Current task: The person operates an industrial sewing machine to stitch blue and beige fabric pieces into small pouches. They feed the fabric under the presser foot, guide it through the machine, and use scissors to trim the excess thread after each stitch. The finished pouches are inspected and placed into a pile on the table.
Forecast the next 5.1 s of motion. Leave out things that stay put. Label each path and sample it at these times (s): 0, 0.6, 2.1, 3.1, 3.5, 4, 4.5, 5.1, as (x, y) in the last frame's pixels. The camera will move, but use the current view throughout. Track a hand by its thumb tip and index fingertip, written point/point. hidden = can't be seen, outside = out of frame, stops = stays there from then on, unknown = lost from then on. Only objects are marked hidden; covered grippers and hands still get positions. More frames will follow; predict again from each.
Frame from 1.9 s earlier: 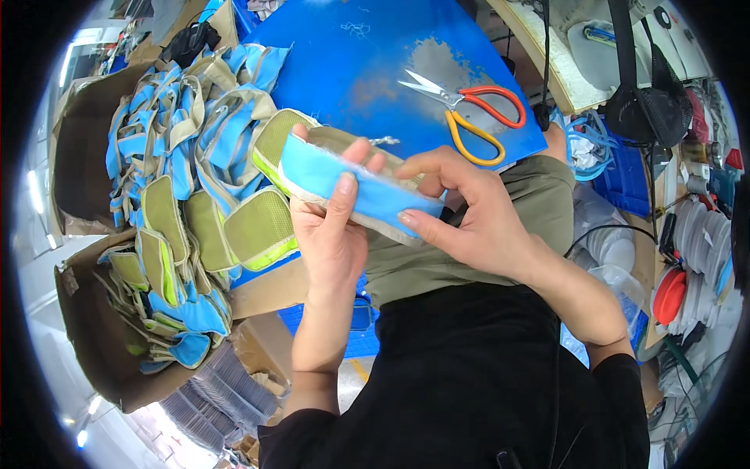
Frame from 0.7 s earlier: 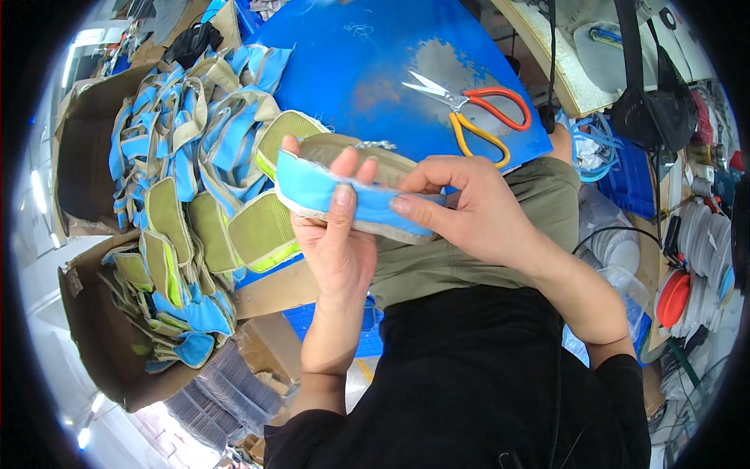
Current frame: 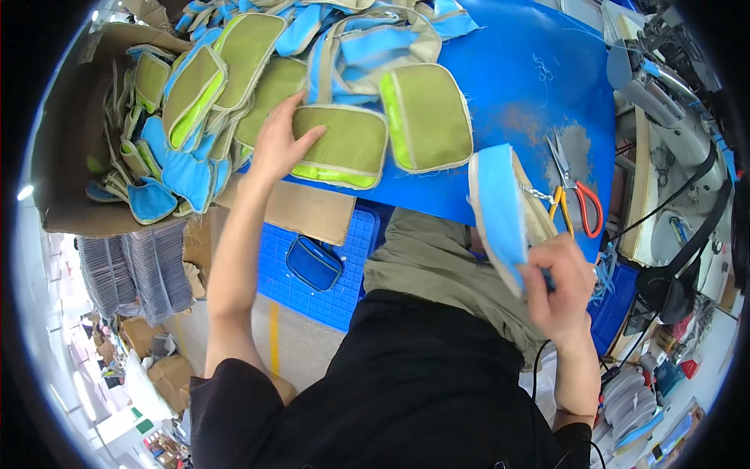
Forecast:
blue and beige zippered fabric loop: (506, 217) (440, 257) (526, 224) (520, 262) (518, 278) (544, 296) (581, 194) (594, 98)
olive green mesh pouch panel: (340, 145) (396, 161) (546, 180) (524, 231) (524, 245) (560, 260) (614, 277) (640, 175)
left hand: (318, 129)/(307, 101) (368, 171)/(357, 155) (520, 193)/(525, 178) (498, 230)/(487, 229) (504, 249)/(490, 257) (532, 256)/(513, 256) (596, 137)/(596, 100) (615, 49)/(616, 32)
right hand: (521, 266)/(529, 260) (473, 282)/(471, 272) (548, 241)/(558, 236) (551, 267)/(565, 273) (545, 282)/(562, 289) (573, 298)/(582, 284) (614, 198)/(598, 194) (645, 110)/(628, 103)

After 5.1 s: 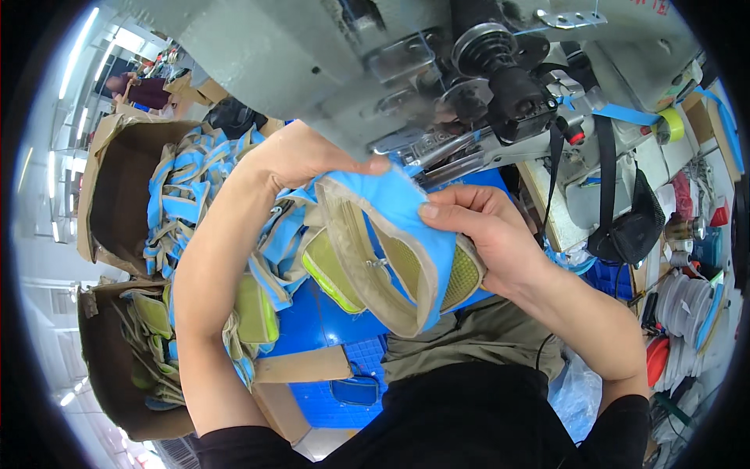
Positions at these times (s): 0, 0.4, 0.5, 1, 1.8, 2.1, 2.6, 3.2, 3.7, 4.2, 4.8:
blue and beige zippered fabric loop: (387, 244) (382, 229) (382, 228) (386, 221) (392, 201) (419, 269) (396, 277) (405, 237) (409, 218) (410, 215) (378, 216)
olive green mesh pouch panel: (451, 267) (438, 254) (437, 253) (436, 248) (425, 214) (440, 216) (438, 233) (424, 207) hidden hidden (406, 188)
left hand: (387, 170)/(389, 132) (363, 109)/(360, 89) (362, 101)/(359, 82) (367, 73)/(364, 57) (376, 234)/(369, 221) (416, 344)/(436, 336) (400, 207)/(402, 200) (406, 240)/(413, 224) (426, 253)/(435, 232) (411, 217)/(420, 197) (386, 194)/(373, 174)
right hand: (429, 211)/(417, 213) (425, 187)/(414, 189) (425, 186)/(414, 188) (424, 188)/(410, 190) (431, 209)/(431, 198) (454, 289)/(434, 308) (416, 336)/(431, 336) (422, 233)/(425, 221) (432, 239)/(438, 227) (420, 208)/(422, 192) (402, 207)/(422, 191)

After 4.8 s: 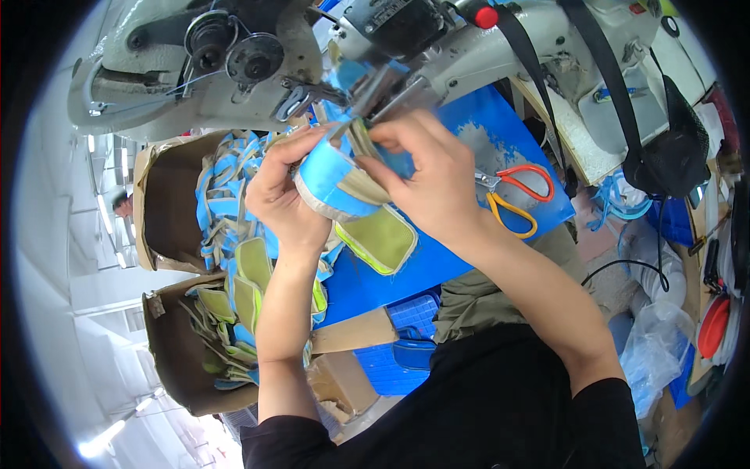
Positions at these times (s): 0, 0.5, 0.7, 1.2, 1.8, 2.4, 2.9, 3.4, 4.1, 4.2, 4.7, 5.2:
blue and beige zippered fabric loop: (340, 174) (367, 171) (372, 165) (384, 172) (387, 176) (371, 185) (365, 188) (374, 173) (336, 179) (339, 180) (368, 171) (358, 164)
olive green mesh pouch panel: (364, 141) hidden hidden hidden hidden (385, 162) (384, 161) (379, 159) (373, 155) (372, 156) hidden hidden
left hand: (340, 152)/(322, 137) (370, 173)/(365, 159) (363, 175)/(368, 157) (362, 161)/(369, 146) (359, 166)/(371, 147) (374, 171)/(356, 152) (380, 178)/(365, 140) (366, 171)/(368, 132) (340, 147)/(330, 133) (354, 153)/(337, 138) (367, 163)/(359, 151) (341, 145)/(357, 132)
right hand: (368, 160)/(380, 140) (383, 158)/(390, 147) (391, 159)/(396, 147) (390, 157)/(388, 140) (410, 177)/(400, 164) (389, 175)/(389, 157) (394, 172)/(392, 157) (396, 164)/(389, 149) (380, 165)/(380, 152) (381, 162)/(383, 151) (383, 155)/(383, 139) (380, 163)/(385, 139)

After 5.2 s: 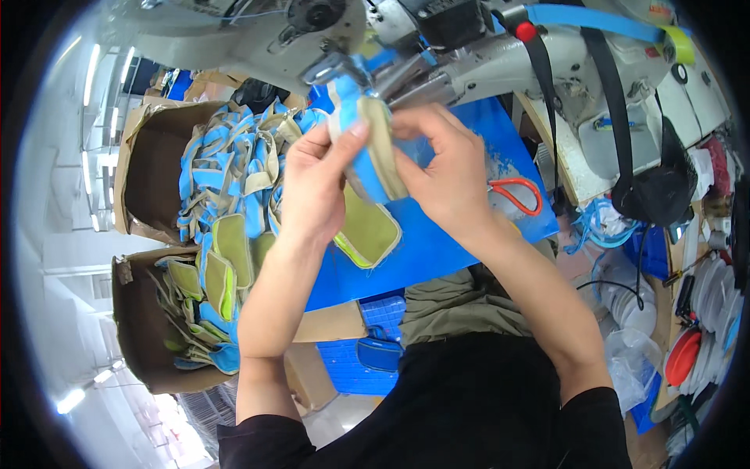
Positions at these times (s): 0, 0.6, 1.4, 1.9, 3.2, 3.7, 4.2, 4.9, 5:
blue and beige zippered fabric loop: (366, 147) (372, 152) (378, 157) (388, 167) (345, 170) (334, 167) (353, 174) (377, 167) (379, 165)
olive green mesh pouch panel: hidden hidden hidden hidden (391, 159) (392, 162) (407, 166) (419, 169) (421, 167)
left hand: (354, 125)/(369, 116) (378, 131)/(372, 116) (387, 129)/(371, 99) (389, 115)/(368, 93) (332, 162)/(351, 142) (315, 167)/(329, 147) (349, 184)/(363, 172) (386, 165)/(399, 164) (395, 158)/(406, 160)
right hand: (387, 150)/(398, 127) (396, 150)/(401, 138) (401, 153)/(395, 122) (406, 147)/(397, 123) (399, 164)/(399, 141) (404, 166)/(396, 149) (413, 195)/(413, 171) (423, 206)/(423, 188) (427, 205)/(426, 190)

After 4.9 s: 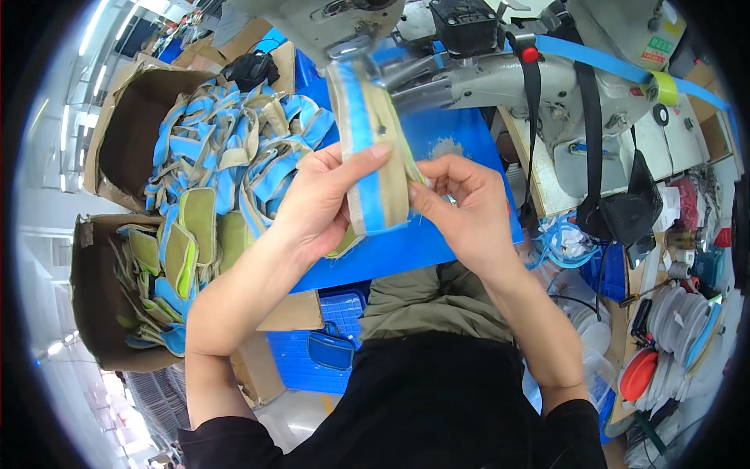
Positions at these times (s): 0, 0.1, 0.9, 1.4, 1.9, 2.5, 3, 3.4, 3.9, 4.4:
blue and beige zippered fabric loop: (370, 150) (372, 149) (371, 136) (370, 128) (369, 126) (367, 123) (357, 116) stops
olive green mesh pouch panel: (409, 158) (410, 157) (413, 148) (405, 130) (409, 132) (404, 125) (387, 113) (389, 107) hidden hidden
left hand: (381, 148)/(390, 151) (390, 144)/(398, 149) (394, 121)/(395, 126) (391, 106)/(391, 110) (393, 104)/(392, 102) (386, 108)/(386, 108) (364, 114)/(368, 109) (372, 115)/(377, 104) (377, 104)/(375, 94) (371, 115)/(372, 103)
right hand: (408, 193)/(409, 177) (411, 193)/(412, 180) (407, 181)/(406, 160) (400, 159)/(399, 140) (401, 156)/(400, 135) (397, 142)/(395, 122) (391, 138)/(397, 117) (394, 143)/(399, 128) (393, 135)/(397, 117) (393, 140)/(394, 119)

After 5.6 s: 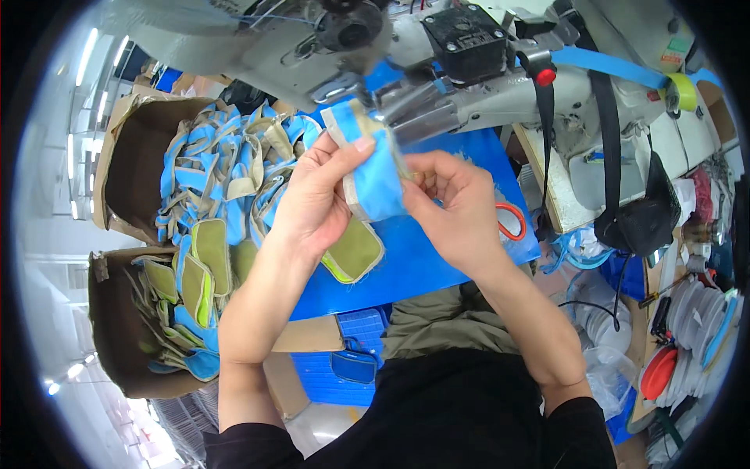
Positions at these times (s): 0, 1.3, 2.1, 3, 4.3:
left hand: (365, 142)/(367, 130) (379, 127)/(373, 112) (372, 144)/(377, 135) (379, 150)/(378, 141) (374, 161)/(376, 147)
right hand: (398, 188)/(396, 169) (405, 178)/(403, 158) (400, 173)/(396, 150) (404, 181)/(401, 160) (403, 175)/(405, 157)

